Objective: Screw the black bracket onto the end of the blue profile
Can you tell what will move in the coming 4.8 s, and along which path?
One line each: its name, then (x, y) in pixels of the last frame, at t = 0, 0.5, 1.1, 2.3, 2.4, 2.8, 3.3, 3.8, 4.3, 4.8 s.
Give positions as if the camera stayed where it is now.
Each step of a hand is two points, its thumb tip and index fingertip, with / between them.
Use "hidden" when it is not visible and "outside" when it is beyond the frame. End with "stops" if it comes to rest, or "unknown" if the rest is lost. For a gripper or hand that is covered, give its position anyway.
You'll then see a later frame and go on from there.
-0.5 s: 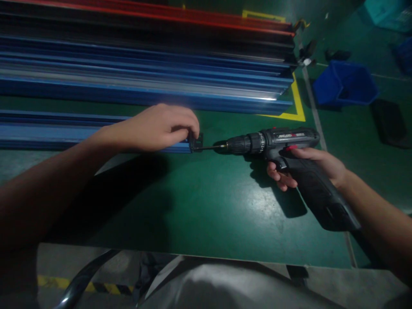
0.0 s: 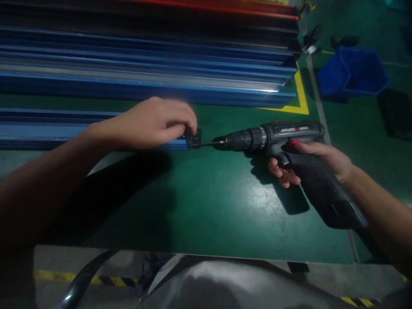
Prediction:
black cordless drill: (294, 149) (293, 148) (296, 150) (305, 144) (307, 145) (308, 152) (305, 153) stops
right hand: (293, 142)/(273, 164) (293, 142)/(273, 162) (297, 160)/(271, 165) (303, 162)/(279, 166) (305, 164)/(279, 167) (306, 172)/(277, 173) (308, 172)/(276, 174) (306, 172)/(269, 172) (290, 164)/(278, 176) (291, 166)/(280, 178)

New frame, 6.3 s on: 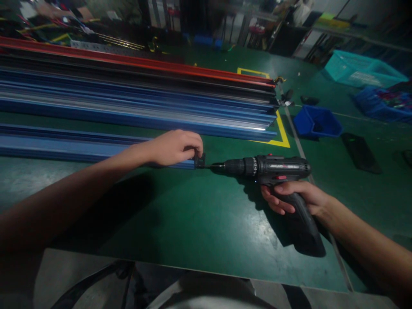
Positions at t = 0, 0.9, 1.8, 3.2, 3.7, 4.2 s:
black cordless drill: (282, 177) (280, 177) hidden (310, 180) (317, 186) (378, 169)
left hand: (195, 152)/(197, 160) (194, 152)/(196, 160) (188, 144)/(194, 142) (244, 160)/(254, 159) unknown
right hand: (274, 192)/(271, 199) (272, 190)/(262, 195) unknown

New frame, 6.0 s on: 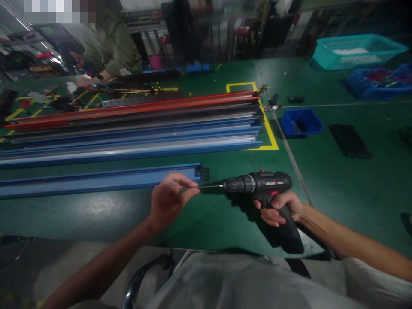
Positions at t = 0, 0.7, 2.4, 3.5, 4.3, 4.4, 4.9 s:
black cordless drill: (270, 193) (277, 193) (280, 177) (279, 177) (270, 179) (267, 178) (265, 176)
small dark screw: (198, 187) (202, 188) (209, 153) hidden (201, 166) stops
right hand: (272, 206)/(260, 205) (277, 206)/(263, 209) (279, 187)/(267, 185) (271, 187)/(262, 185) (265, 188)/(256, 188) (262, 187)/(254, 187) (259, 185)/(260, 186)

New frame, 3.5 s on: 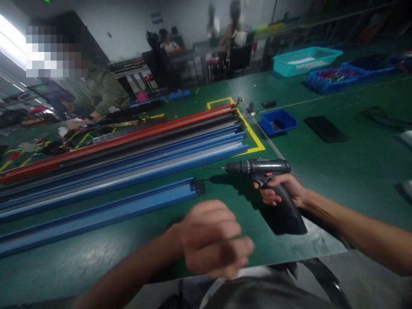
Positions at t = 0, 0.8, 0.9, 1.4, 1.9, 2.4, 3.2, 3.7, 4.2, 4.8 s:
black cordless drill: (269, 175) (262, 178) (259, 179) (257, 177) (256, 173) (253, 163) (253, 166) stops
left hand: (227, 239)/(215, 226) (193, 173)/(185, 181) (194, 173)/(185, 181) (194, 172)/(184, 181) (197, 173)/(187, 181) (197, 172)/(190, 181) (194, 173)/(191, 180) stops
right hand: (264, 186)/(257, 187) (259, 189)/(252, 191) (256, 188)/(250, 190) (253, 187)/(254, 188) (254, 182)/(246, 186) (253, 171)/(247, 177) (249, 173)/(247, 180) (249, 173)/(247, 180) (250, 169)/(246, 181) (252, 171)/(246, 180)

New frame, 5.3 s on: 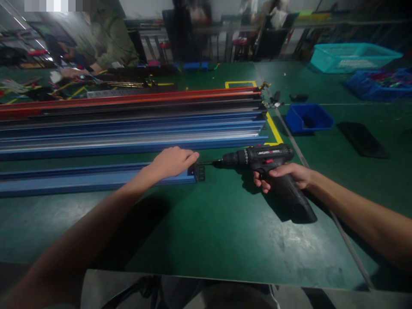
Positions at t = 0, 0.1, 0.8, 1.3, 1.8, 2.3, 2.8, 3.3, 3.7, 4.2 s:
right hand: (268, 175)/(256, 177) (268, 176)/(256, 177) (267, 164)/(260, 177) (267, 173)/(261, 179) (267, 173)/(262, 180) (267, 170)/(258, 179) (268, 163)/(257, 179) stops

